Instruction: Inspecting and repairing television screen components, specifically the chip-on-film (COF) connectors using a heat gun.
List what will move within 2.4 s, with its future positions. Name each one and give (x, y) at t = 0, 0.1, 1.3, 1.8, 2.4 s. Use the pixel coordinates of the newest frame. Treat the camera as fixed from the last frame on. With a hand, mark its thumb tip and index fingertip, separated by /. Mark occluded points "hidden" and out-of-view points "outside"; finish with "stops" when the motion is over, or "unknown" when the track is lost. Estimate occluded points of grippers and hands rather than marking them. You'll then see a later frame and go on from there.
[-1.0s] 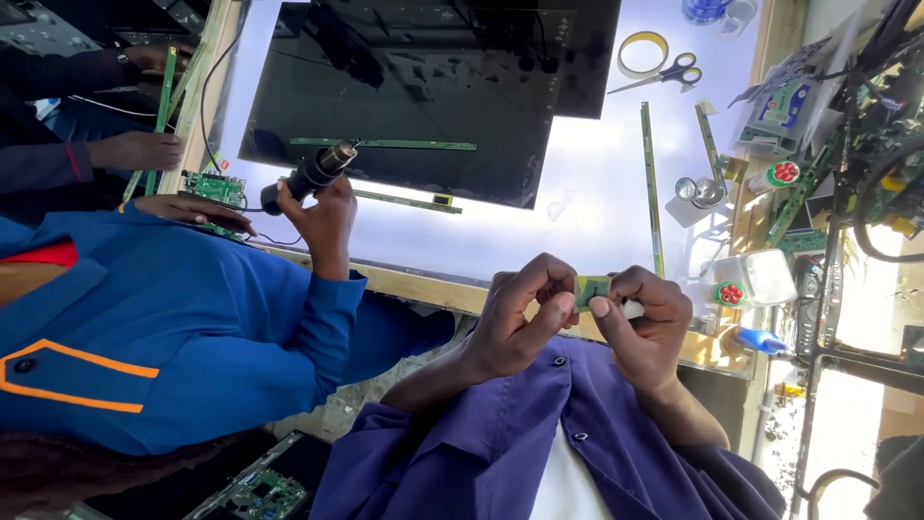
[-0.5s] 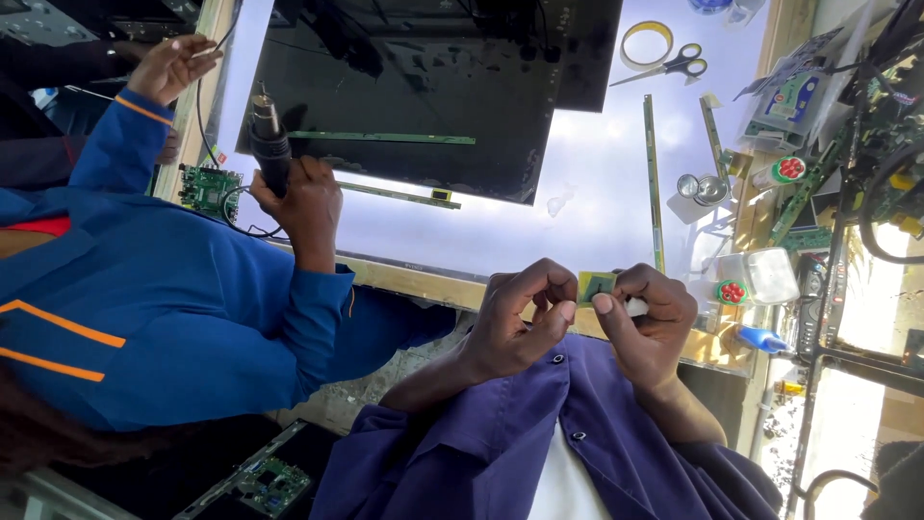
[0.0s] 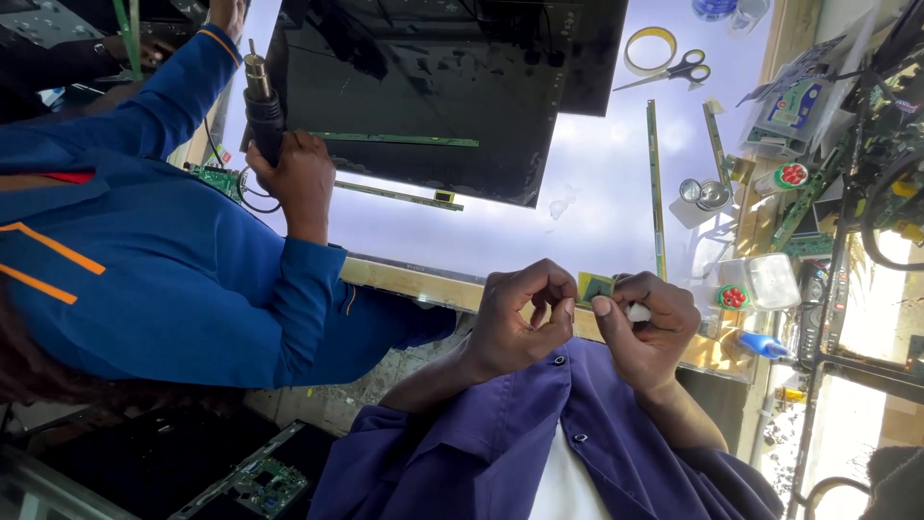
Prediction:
small yellow-green COF chip: (596, 289) (610, 285) (494, 247) stops
left hand: (570, 302)/(573, 308) (564, 298)/(566, 305) (479, 271)/(490, 255) stops
right hand: (603, 293)/(613, 310) (611, 291)/(618, 307) (516, 269)/(494, 257) (516, 285)/(512, 276) (515, 279)/(499, 259)

